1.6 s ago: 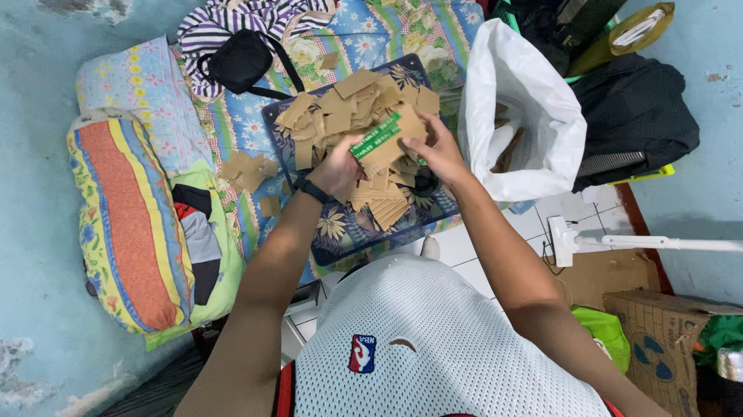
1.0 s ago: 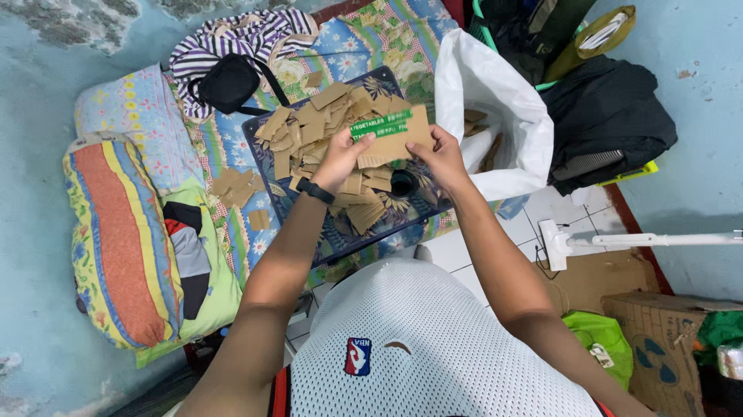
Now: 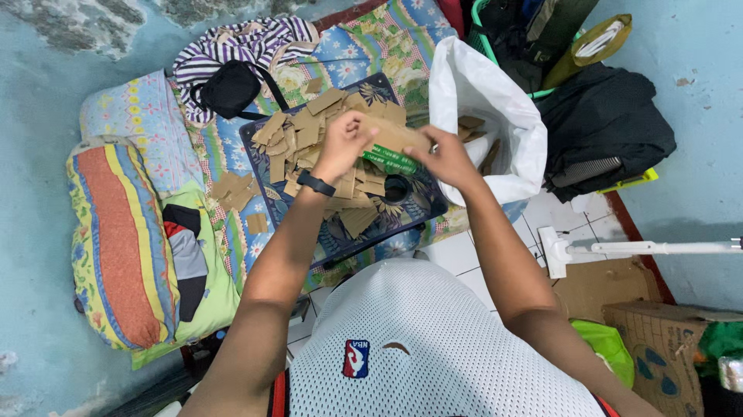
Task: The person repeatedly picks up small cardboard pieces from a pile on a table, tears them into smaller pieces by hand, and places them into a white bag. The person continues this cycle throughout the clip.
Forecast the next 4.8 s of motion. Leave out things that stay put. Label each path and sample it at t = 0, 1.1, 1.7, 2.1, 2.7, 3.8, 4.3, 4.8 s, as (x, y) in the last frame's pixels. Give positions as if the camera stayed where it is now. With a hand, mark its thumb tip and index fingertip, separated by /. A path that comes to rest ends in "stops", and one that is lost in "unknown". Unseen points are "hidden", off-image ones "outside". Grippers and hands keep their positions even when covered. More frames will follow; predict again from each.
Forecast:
cardboard piece with green printed tape: (392, 144) (407, 115) (401, 128) (457, 125) hidden hidden hidden hidden
left hand: (376, 131)/(371, 121) (409, 144)/(381, 110) (395, 131)/(397, 121) (433, 134)/(430, 126) (418, 167)/(413, 166) (282, 153)/(267, 141) (276, 150)/(270, 143) (294, 157)/(296, 157)
right hand: (407, 151)/(413, 141) (417, 131)/(424, 124) (419, 144)/(418, 149) (462, 156)/(461, 149) (458, 152)/(461, 139) (307, 136)/(305, 126) (322, 141)/(318, 133) (342, 160)/(346, 139)

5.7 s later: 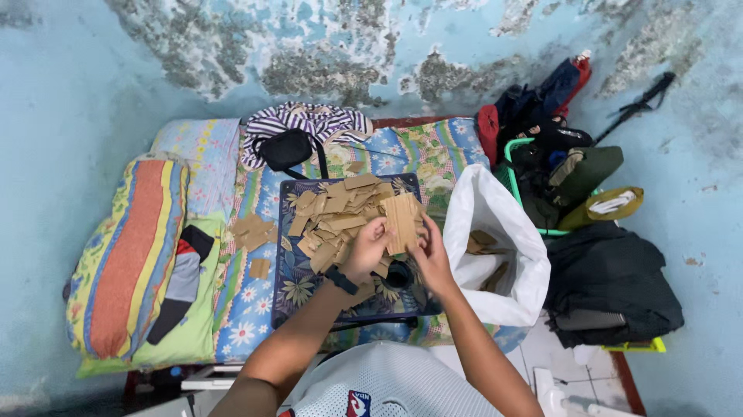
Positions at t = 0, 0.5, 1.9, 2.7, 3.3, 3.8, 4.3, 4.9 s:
small brown cardboard strip: hidden hidden hidden hidden hidden (297, 186) (384, 246) (376, 231)
left hand: (393, 230)/(398, 222) (398, 230)/(391, 202) (390, 256)/(394, 257) (308, 217)/(302, 207) (309, 213)/(306, 204) (291, 190)/(291, 185) (376, 241)/(381, 242) (370, 228)/(372, 217)
right hand: (411, 245)/(420, 215) (388, 237)/(394, 220) (416, 242)/(420, 224) (328, 208)/(327, 190) (330, 222)/(330, 206) (355, 247)/(353, 233) (388, 245)/(385, 243) (376, 256)/(383, 222)

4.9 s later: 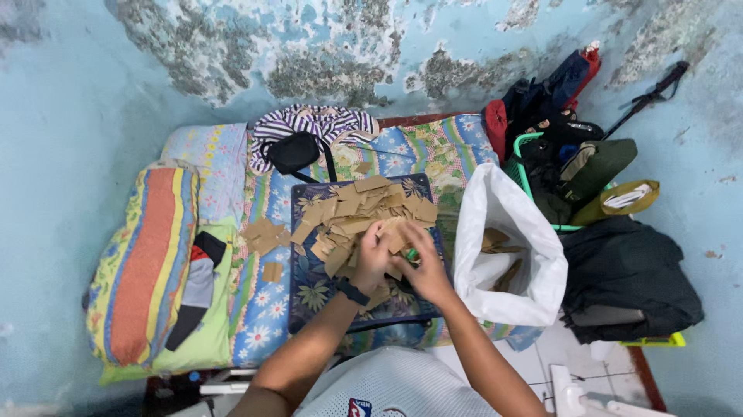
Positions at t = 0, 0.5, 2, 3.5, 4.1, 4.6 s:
square brown cardboard piece: hidden hidden hidden (364, 222) (408, 233) (413, 236)
left hand: (388, 232)/(389, 221) (393, 236)/(391, 224) (320, 241)/(311, 234) (342, 229)/(345, 228) (403, 235)/(400, 223) (399, 241)/(394, 219)
right hand: (395, 260)/(401, 226) (415, 238)/(415, 239) (354, 210)/(357, 198) (395, 243)/(397, 229) (419, 248)/(415, 232) (419, 245)/(419, 246)

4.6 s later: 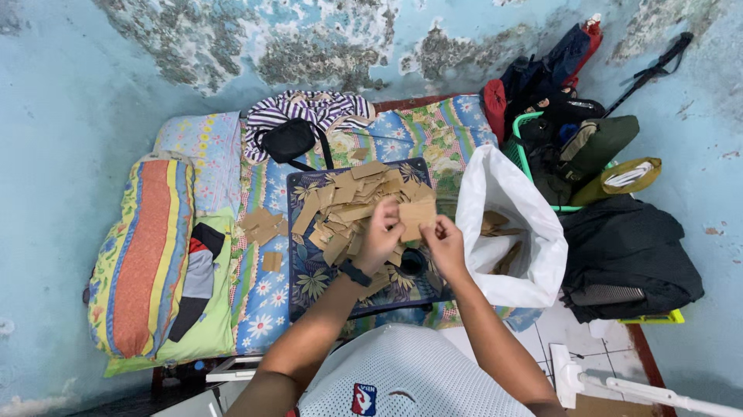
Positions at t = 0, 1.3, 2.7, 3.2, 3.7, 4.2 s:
square brown cardboard piece: (417, 218) (513, 230) hidden hidden hidden hidden
pointed brown cardboard piece: hidden hidden (324, 197) (392, 207) (391, 207) (399, 217)
left hand: (402, 223)/(397, 200) (453, 241)/(447, 231) (310, 214)/(310, 209) (369, 224)/(369, 206) (394, 222)/(394, 207) (379, 212)/(371, 196)
right hand: (423, 226)/(423, 227) (500, 252)/(499, 246) (378, 215)/(378, 210) (386, 218)/(386, 220) (391, 237)/(401, 223) (418, 229)/(419, 221)

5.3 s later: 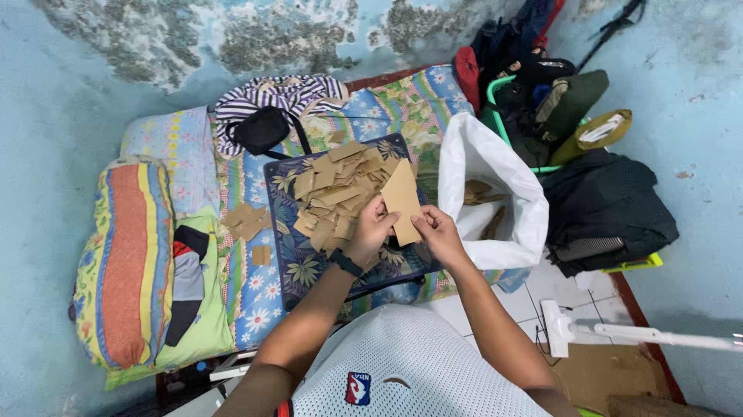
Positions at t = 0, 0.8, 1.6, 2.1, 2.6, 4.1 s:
pointed brown cardboard piece: (402, 202) (493, 214) hidden hidden hidden hidden
left hand: (396, 212)/(397, 194) (459, 237)/(456, 229) (332, 222)/(330, 218) (322, 208)/(311, 187) (312, 216)/(317, 180) (295, 196)/(293, 177)
right hand: (414, 217)/(411, 216) (496, 229)/(485, 230) (401, 201)/(395, 193) (346, 186)/(345, 182) (361, 197)/(359, 194) (359, 206)/(356, 202)

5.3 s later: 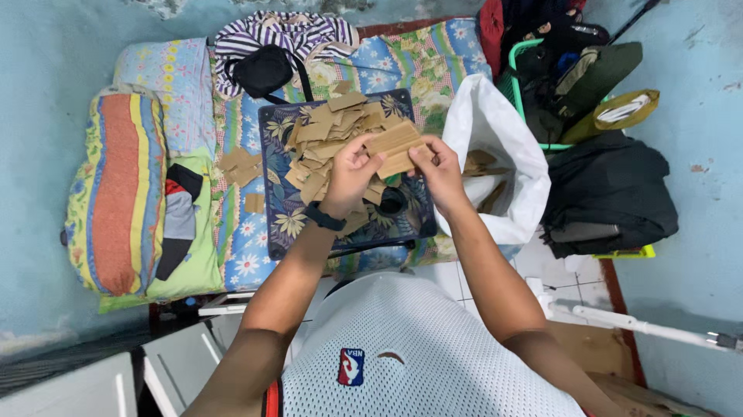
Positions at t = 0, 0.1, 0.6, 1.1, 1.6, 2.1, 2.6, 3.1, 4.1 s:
creased rectangular cardboard piece: (395, 148) (388, 148) (382, 153) (395, 136) (424, 160) (500, 174) hidden hidden hidden
left hand: (383, 157)/(382, 137) (377, 153)/(376, 134) (375, 155)/(379, 145) (397, 167)/(387, 127) (415, 167)/(423, 170) (456, 182)/(442, 159) (367, 197)/(366, 195) (323, 154)/(311, 125) (331, 162)/(342, 141)
right hand: (413, 150)/(410, 145) (419, 145)/(408, 143) (399, 150)/(399, 156) (405, 144)/(409, 149) (433, 171)/(431, 174) (499, 202)/(507, 196) (428, 165)/(428, 152) (361, 133)/(360, 122) (375, 149)/(373, 144)

